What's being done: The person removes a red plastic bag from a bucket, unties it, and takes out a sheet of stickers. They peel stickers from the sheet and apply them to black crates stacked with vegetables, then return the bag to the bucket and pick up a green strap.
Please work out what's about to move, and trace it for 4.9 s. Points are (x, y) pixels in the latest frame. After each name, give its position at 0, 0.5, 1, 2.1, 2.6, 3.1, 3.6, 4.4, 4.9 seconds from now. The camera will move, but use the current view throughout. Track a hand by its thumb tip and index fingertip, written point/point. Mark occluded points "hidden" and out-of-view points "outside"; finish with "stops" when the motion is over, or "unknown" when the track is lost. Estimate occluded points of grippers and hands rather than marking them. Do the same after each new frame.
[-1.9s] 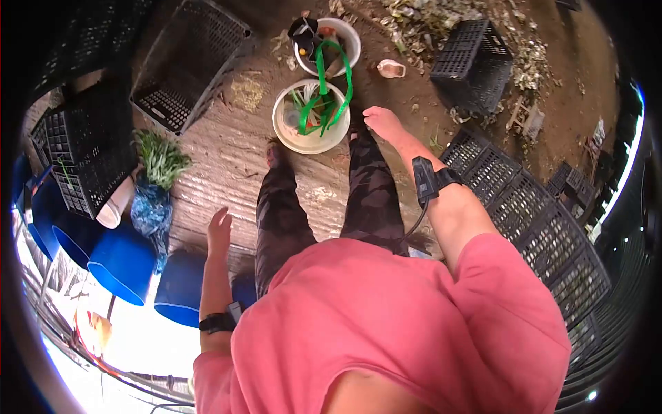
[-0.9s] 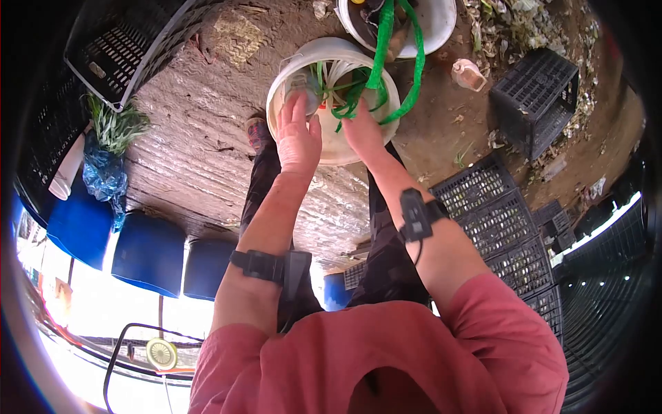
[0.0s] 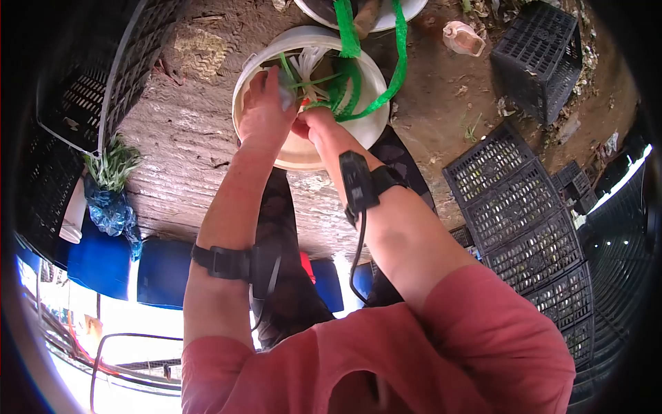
red plastic bag: (304, 105) (304, 105) (304, 105) (310, 122) (307, 141) (314, 136) (301, 170) (295, 259) (321, 245)
bundle of white ties: (308, 70) (315, 68) (316, 75) (321, 70) (320, 53) (330, 64) (318, 75) (318, 75) hidden
green strap: (350, 85) (350, 85) (348, 80) (354, 15) stops
left hand: (293, 104)/(275, 68) (292, 106)/(272, 67) (302, 130)/(291, 111) (322, 131)/(324, 136) (319, 171)/(313, 168) (323, 185)/(315, 179) (278, 156)/(276, 157) (282, 251)/(287, 239) (308, 234)/(314, 228)
right hand: (298, 110)/(296, 105) (306, 89)/(306, 87) (326, 107)/(325, 107) (343, 121)/(344, 105) (319, 121)/(335, 92) (313, 145)/(322, 126) (318, 183)/(303, 168) (334, 190)/(329, 172) (280, 62)/(294, 52)

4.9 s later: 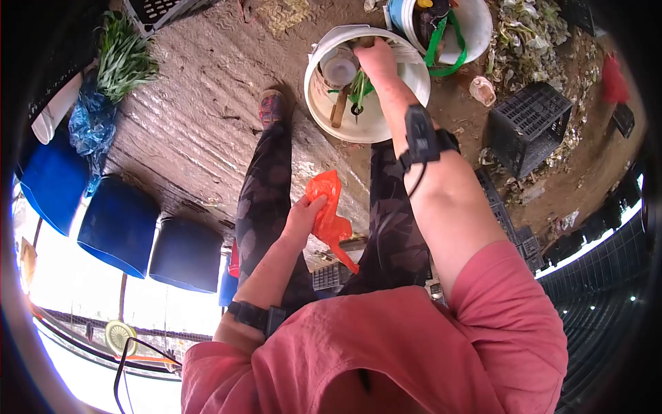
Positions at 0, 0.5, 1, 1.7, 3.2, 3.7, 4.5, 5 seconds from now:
red plastic bag: (328, 212) (331, 195) (505, 322) hidden hidden hidden hidden hidden
wooden-handled tool: (362, 43) (404, 88) hidden hidden hidden hidden hidden hidden
left hand: (323, 196)/(326, 195) (324, 181)/(328, 176) (458, 411)/(482, 323) unknown
right hand: (356, 48)/(366, 46) (404, 104)/(423, 90) (591, 313)/(596, 285) unknown

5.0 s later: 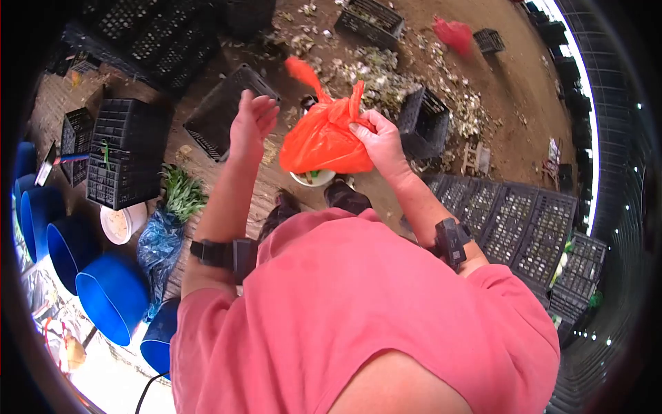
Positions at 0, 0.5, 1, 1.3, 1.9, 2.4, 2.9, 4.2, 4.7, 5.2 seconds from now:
red plastic bag: (324, 137) (340, 151) (408, 179) (430, 177) (416, 178) (418, 180) (415, 189) (338, 158) stops
yellow sticker sheet: hidden hidden hidden hidden hidden (402, 190) (410, 198) (369, 170) (412, 188) (453, 256)
left hand: (250, 94)/(267, 97) (296, 133)/(300, 133) (382, 160)/(385, 156) (393, 181)/(377, 150) (402, 175)/(401, 172) (394, 160)/(398, 154) (401, 182)/(399, 178) (365, 166)/(364, 161) (413, 181)/(411, 184) (458, 240)/(456, 242)
right hand: (350, 124)/(352, 122) (383, 144)/(380, 141) (443, 167)/(440, 162) (458, 175)/(448, 167) (469, 167)/(475, 164) (418, 198)/(420, 185) (419, 197)/(415, 193) (378, 170)/(376, 171) (446, 194)/(447, 186) (470, 263)/(467, 259)

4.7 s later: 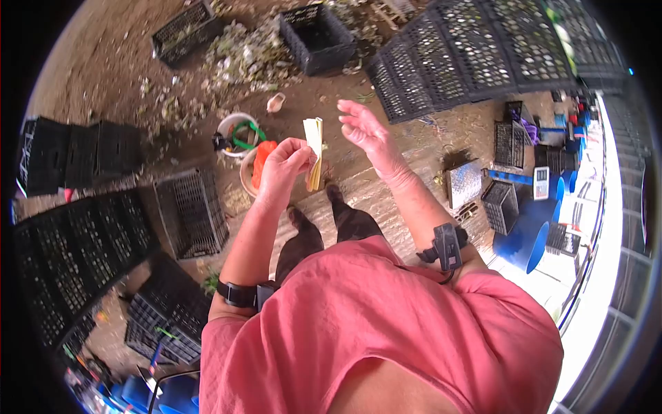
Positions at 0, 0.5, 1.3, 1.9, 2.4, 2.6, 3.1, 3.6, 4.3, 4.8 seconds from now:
yellow sticker sheet: (313, 152) (430, 167) (529, 192) (532, 189) (522, 171) (522, 171) (528, 162) (523, 183) (522, 129) (527, 124)
left hand: (306, 146)/(308, 150) (416, 148)/(417, 150) (531, 179)/(529, 171) (537, 178)/(536, 172) (518, 174)/(514, 174) (518, 177)/(515, 176) (519, 171)/(517, 171) (524, 173)/(520, 169) (518, 124)/(516, 125) (525, 118)/(522, 121)
right hand: (345, 124)/(344, 105) (457, 155)/(452, 151) (536, 201)/(536, 196) (536, 194)/(536, 186) (518, 190)/(530, 188) (520, 187)/(532, 185) (518, 193)/(529, 184) (531, 177)/(534, 169) (526, 131)/(530, 128) (532, 123)/(535, 121)

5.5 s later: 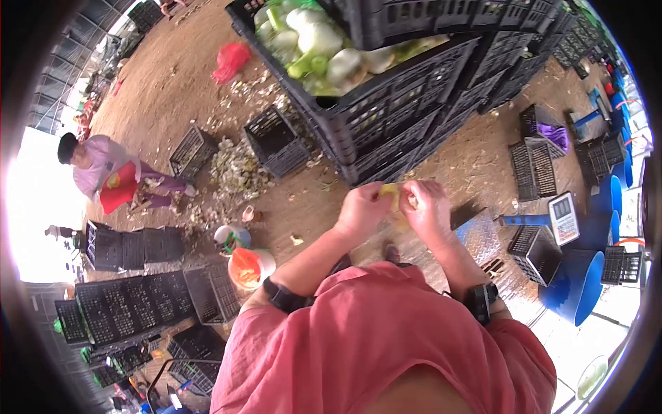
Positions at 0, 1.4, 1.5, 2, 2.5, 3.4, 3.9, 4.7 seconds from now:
yellow sticker sheet: (392, 202) (354, 202) (350, 207) (358, 230) (388, 264) (308, 250) (294, 238) (351, 262)
small red-and-white sticker: hidden hidden hidden hidden hidden (370, 186) (349, 177) hidden
left hand: (389, 200)/(387, 200) (332, 197)/(339, 195) (334, 201)/(341, 199) (354, 223)/(360, 220) (385, 257)/(387, 254) (298, 248)/(301, 245) (282, 236)/(286, 234) (343, 256)/(347, 256)
right hand: (405, 195)/(409, 192) (365, 169)/(371, 159) (366, 191)/(366, 178) (374, 215)/(372, 204) (397, 261)/(398, 259) (373, 192)/(373, 191) (344, 180)/(355, 174) (364, 248)/(368, 236)

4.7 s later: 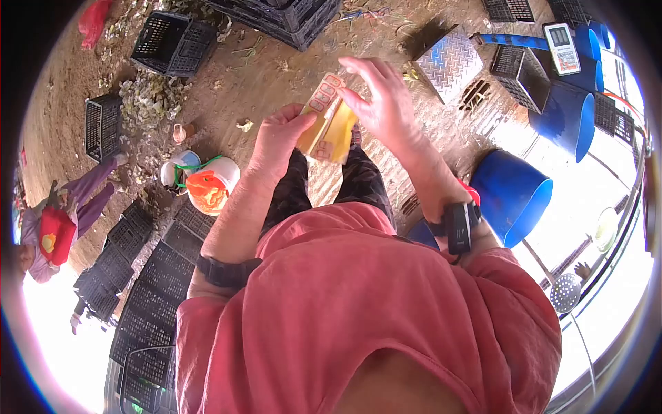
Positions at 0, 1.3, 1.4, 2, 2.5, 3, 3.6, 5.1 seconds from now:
yellow sticker sheet: (330, 120) (280, 130) (277, 133) (276, 114) (315, 116) (329, 109) (316, 100) (329, 99)
small red-and-white sticker: hidden (310, 17) (306, 19) (298, 18) (292, 17) stops
left hand: (312, 115)/(318, 112) (266, 126)/(270, 124) (262, 129)/(267, 126) (261, 113)/(266, 111) (305, 117)/(309, 113) (324, 116)/(324, 113) (313, 103)/(313, 98) (326, 99)/(323, 97)
right hand: (344, 89)/(342, 66) (315, 22)/(315, 23) (311, 26)/(312, 26) (301, 39)/(308, 26) (328, 108)/(330, 87) (334, 115)/(338, 110) (349, 88)/(342, 89) (342, 99)/(340, 90)

